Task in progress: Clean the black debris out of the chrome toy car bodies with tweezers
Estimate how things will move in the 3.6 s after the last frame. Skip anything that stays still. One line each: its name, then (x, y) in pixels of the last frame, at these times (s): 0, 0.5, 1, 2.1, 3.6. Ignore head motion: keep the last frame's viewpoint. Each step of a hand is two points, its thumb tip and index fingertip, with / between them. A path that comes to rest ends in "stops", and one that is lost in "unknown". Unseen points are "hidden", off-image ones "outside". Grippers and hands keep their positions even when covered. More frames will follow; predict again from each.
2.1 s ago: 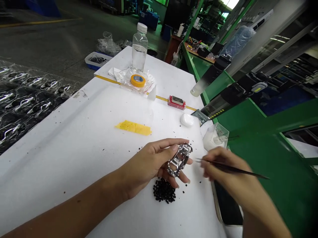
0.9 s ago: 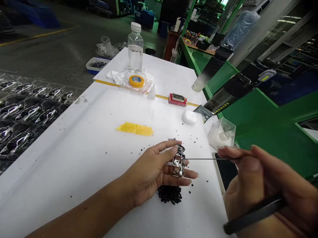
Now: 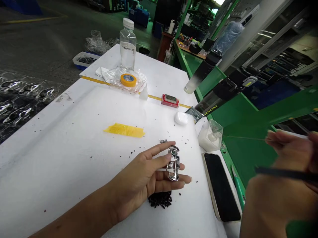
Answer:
chrome toy car body: (173, 163) (187, 167) (173, 154) (158, 150) (178, 158)
black tweezers: (253, 184) (270, 172) (250, 217) (214, 194) (249, 212)
left hand: (174, 153)/(172, 144) (189, 162)/(180, 151) (174, 142)/(176, 141) (172, 157)/(176, 157) (191, 183)/(197, 179)

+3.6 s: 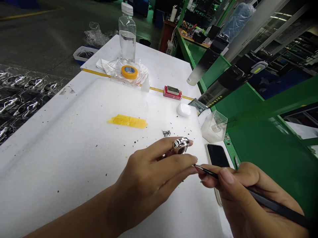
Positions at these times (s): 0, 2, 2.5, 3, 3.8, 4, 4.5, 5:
chrome toy car body: (180, 145) hidden hidden hidden (167, 135) stops
black tweezers: (251, 194) (149, 115) (148, 118) (150, 111) (219, 174) (224, 174) (221, 174) (216, 177)
left hand: (193, 168)/(199, 163) (204, 209)/(185, 222) unknown
right hand: (218, 177)/(224, 190) (123, 111)/(137, 119) (123, 114)/(136, 121) (130, 108)/(141, 118) (192, 152)/(197, 164) (190, 154)/(196, 164) (188, 152)/(194, 162) (187, 157)/(195, 167)

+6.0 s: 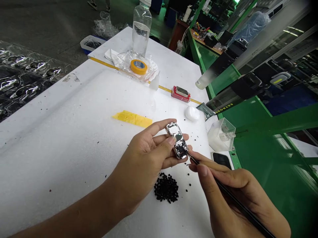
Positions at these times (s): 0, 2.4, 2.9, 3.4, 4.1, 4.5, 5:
chrome toy car body: (177, 141) (180, 157) (190, 161) (182, 143) (184, 143) (184, 144) (178, 143)
black tweezers: (231, 196) hidden (285, 156) (280, 169) (268, 202) (283, 198) (248, 211)
left hand: (176, 135)/(177, 120) (185, 138)/(172, 158) (203, 165)/(186, 151) (187, 139)/(181, 127) (188, 138)/(180, 120) (191, 137)/(180, 121) (184, 129)/(166, 141)

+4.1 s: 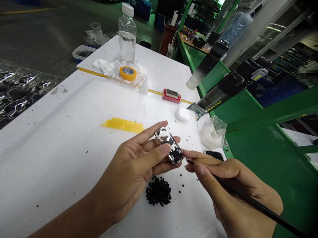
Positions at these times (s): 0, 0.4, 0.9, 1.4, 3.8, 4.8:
chrome toy car body: (169, 145) (169, 146) (164, 146) (161, 153) hidden (159, 144)
black tweezers: (243, 196) (257, 192) (234, 207) (248, 231) (208, 150) (217, 172)
left hand: (172, 141)/(166, 123) (174, 140)/(166, 124) (167, 132)/(154, 145) (167, 136)/(160, 152) unknown
right hand: (195, 166)/(203, 179) (210, 161)/(216, 168) (197, 189)/(199, 188) (204, 202)/(205, 200) (185, 144)/(187, 149) (189, 161)/(191, 171)

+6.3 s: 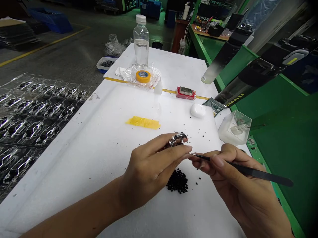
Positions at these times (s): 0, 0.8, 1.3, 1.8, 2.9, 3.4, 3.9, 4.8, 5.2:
chrome toy car body: (176, 140) (181, 143) (178, 144) (174, 144) (174, 152) hidden hidden (172, 152) (173, 152)
black tweezers: (241, 169) hidden hidden (236, 175) (278, 165) (160, 119) (160, 118) (238, 179) (223, 180)
left hand: (183, 154)/(196, 149) (189, 159)/(192, 154) (174, 167)/(160, 175) (186, 161)/(190, 153) (201, 167)/(195, 166) (216, 234)/(208, 221) unknown

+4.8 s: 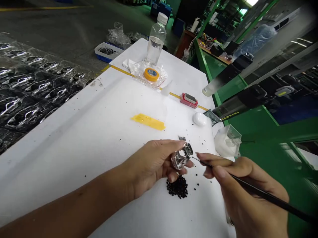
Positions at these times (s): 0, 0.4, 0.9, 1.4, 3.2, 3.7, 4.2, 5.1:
chrome toy car body: (182, 156) (183, 157) (182, 157) (182, 157) (186, 157) (184, 153) (185, 153) (184, 148)
black tweezers: (253, 190) (235, 189) (233, 188) (235, 188) hidden hidden hidden (201, 186)
left hand: (189, 140)/(192, 153) (191, 140)/(191, 157) (192, 143)/(193, 158) (191, 141)/(193, 155) (187, 145)/(188, 139) (184, 145)/(182, 133) (194, 153)/(184, 134) (188, 157)/(192, 141)
right hand: (214, 170)/(222, 180) (198, 167)/(204, 173) (196, 167)/(201, 171) (201, 166)/(208, 171) unknown

